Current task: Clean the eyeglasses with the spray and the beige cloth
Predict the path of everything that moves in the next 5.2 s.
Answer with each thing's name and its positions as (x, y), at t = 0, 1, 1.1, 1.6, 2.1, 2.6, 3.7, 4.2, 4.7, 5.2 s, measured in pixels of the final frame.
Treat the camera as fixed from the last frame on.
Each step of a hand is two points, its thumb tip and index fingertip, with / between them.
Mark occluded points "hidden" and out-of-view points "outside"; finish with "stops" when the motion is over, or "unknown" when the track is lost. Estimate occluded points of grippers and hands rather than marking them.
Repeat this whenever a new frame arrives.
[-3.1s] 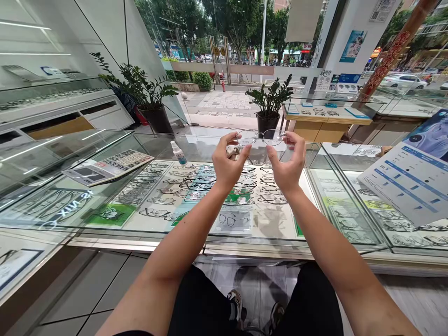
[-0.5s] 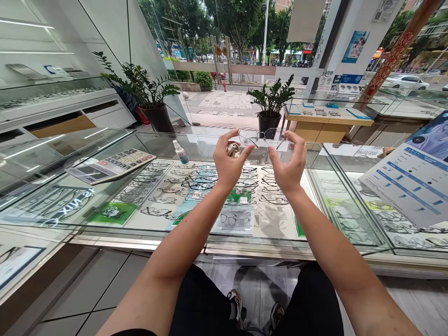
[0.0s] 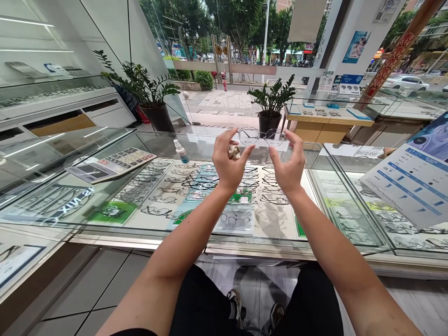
thin metal-rimmed eyeglasses: (260, 139) (260, 138) (261, 139) (261, 140) (262, 141) (269, 150) (261, 148) (255, 137) (252, 145) (258, 151)
beige cloth: (234, 151) (233, 153) (233, 153) (233, 152) (235, 152) (244, 155) (246, 155) (239, 146) hidden hidden
left hand: (255, 147)/(238, 129) (256, 148)/(235, 127) (256, 148)/(236, 128) (256, 148)/(239, 131) (258, 148)/(242, 132) (266, 157)/(257, 135) (267, 152)/(263, 154) (253, 146)/(251, 148) (241, 145)/(241, 144) (244, 154)/(246, 152)
right hand: (270, 148)/(284, 131) (269, 149)/(284, 132) (270, 149)/(284, 131) (291, 140)/(287, 135) (288, 137)/(287, 138) (284, 142)/(281, 147) (265, 152)/(260, 151) (283, 141)/(291, 165) (297, 135)/(303, 159) (291, 136)/(299, 160)

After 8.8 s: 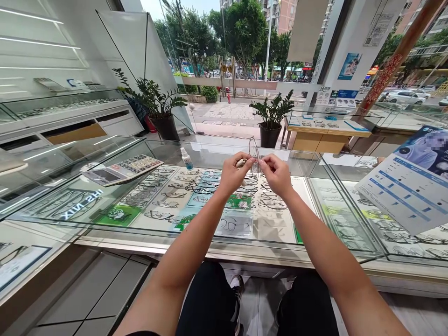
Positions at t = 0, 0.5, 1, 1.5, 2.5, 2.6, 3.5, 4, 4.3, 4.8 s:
thin round-rimmed eyeglasses: (254, 157) (256, 157) (258, 157) (258, 158) (253, 159) (254, 158) (269, 156) (269, 155) (268, 154) (275, 153)
beige cloth: (241, 163) (242, 162) (246, 165) (245, 165) (242, 163) (240, 163) (160, 200) (158, 193) stops
small spray bottle: (186, 159) (186, 159) (186, 159) (186, 159) (186, 159) (186, 159) (186, 159) (186, 159) (186, 159) (195, 145)
left hand: (258, 159)/(253, 163) (253, 159)/(251, 164) (258, 162)/(254, 167) (258, 161)/(254, 166) (256, 158)/(254, 162) (256, 157)/(254, 161) (177, 175)/(175, 179) (164, 174)/(164, 170) (187, 163)/(179, 157) (205, 147)/(203, 149)
right hand: (258, 161)/(262, 168) (275, 152)/(280, 148) (262, 159)/(280, 143) (271, 161)/(280, 144) (249, 170)/(249, 162) (251, 170)/(250, 162) (264, 163)/(259, 158) (263, 163)/(259, 159) (263, 163)/(259, 160) (271, 158)/(267, 158)

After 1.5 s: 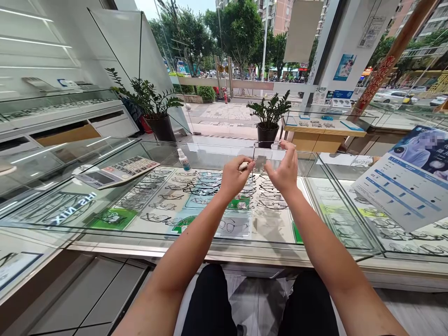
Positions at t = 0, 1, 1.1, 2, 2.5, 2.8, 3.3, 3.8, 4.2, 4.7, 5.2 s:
thin round-rimmed eyeglasses: (256, 159) (251, 160) (252, 159) (266, 157) (266, 156) (265, 155) (273, 153) (269, 155) (256, 160) (249, 164) (250, 165)
beige cloth: (243, 166) (240, 165) (238, 165) (153, 205) (156, 195) stops
small spray bottle: (183, 160) (183, 160) (183, 160) (183, 160) (183, 160) (183, 160) (192, 147) (236, 161) (241, 162) stops
left hand: (256, 161)/(252, 167) (254, 159)/(252, 163) (254, 158)/(252, 162) (174, 177)/(172, 181) (160, 176)/(161, 173) (184, 165)/(176, 158) (202, 148)/(200, 151) (226, 135)/(235, 166) (238, 147)/(244, 169) (243, 151)/(239, 174) (243, 152)/(238, 174)
right hand: (269, 161)/(278, 144) (247, 171)/(247, 163) (249, 171)/(248, 163) (262, 163)/(257, 159) (261, 164)/(257, 160) (261, 164)/(257, 161) (269, 158)/(265, 159) (265, 158)/(264, 164) (256, 165)/(255, 171) (250, 171)/(249, 177) (250, 171)/(249, 178)

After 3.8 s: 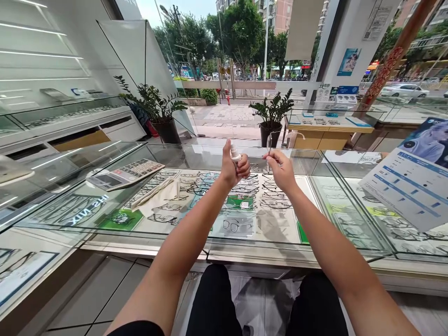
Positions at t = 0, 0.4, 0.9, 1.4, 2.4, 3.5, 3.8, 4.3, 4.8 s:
thin round-rimmed eyeglasses: (270, 153) (257, 159) (250, 163) (251, 164) (263, 156) (265, 160) stops
small spray bottle: (237, 160) (241, 161) (237, 162) (239, 163) (246, 167) (230, 163) (213, 150) (182, 150) (182, 159)
left hand: (227, 135)/(236, 166) (239, 146)/(246, 168) (244, 150)/(241, 173) (244, 151)/(239, 173) (257, 159)/(243, 176) (243, 147)/(232, 158) (230, 144)/(214, 154) (194, 156)/(188, 153) (197, 168)/(188, 164)
right hand: (267, 157)/(266, 163) (258, 164)/(257, 170) (251, 170)/(250, 176) (251, 170)/(251, 177) (262, 159)/(260, 163) (265, 158)/(264, 161) stops

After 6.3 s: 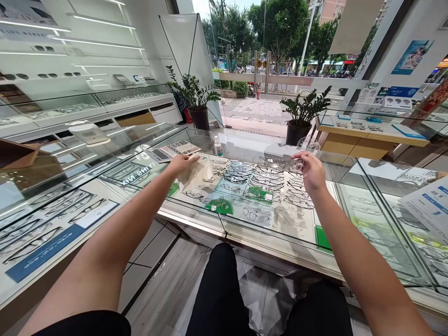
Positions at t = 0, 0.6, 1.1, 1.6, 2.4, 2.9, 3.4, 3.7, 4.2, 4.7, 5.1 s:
thin round-rimmed eyeglasses: (304, 156) (306, 152) (311, 148) (308, 149) (303, 148) (302, 146) (302, 147) (301, 147) stops
beige cloth: (193, 171) (242, 149) (298, 162) (296, 166) (293, 165) (295, 166) (296, 167) (296, 166) (297, 166) (297, 165) (294, 168)
left hand: (202, 157)/(192, 163) (238, 124)/(234, 128) (298, 148)/(285, 150) (299, 155)/(287, 160) (300, 159)/(299, 162) (302, 167)/(299, 163) (301, 167)/(300, 165) (303, 167)/(299, 163) (304, 168)/(299, 165) (305, 163)/(297, 161) (303, 158)/(296, 160)
right hand: (299, 154)/(297, 158) (306, 151)/(302, 154) (310, 146)/(305, 149) (303, 148)/(300, 150) (301, 149)/(294, 150) (301, 149)/(294, 151) (301, 150)/(294, 152) (300, 151)/(295, 152) (301, 151)/(294, 153) (299, 151)/(290, 150) (299, 152)/(288, 154)

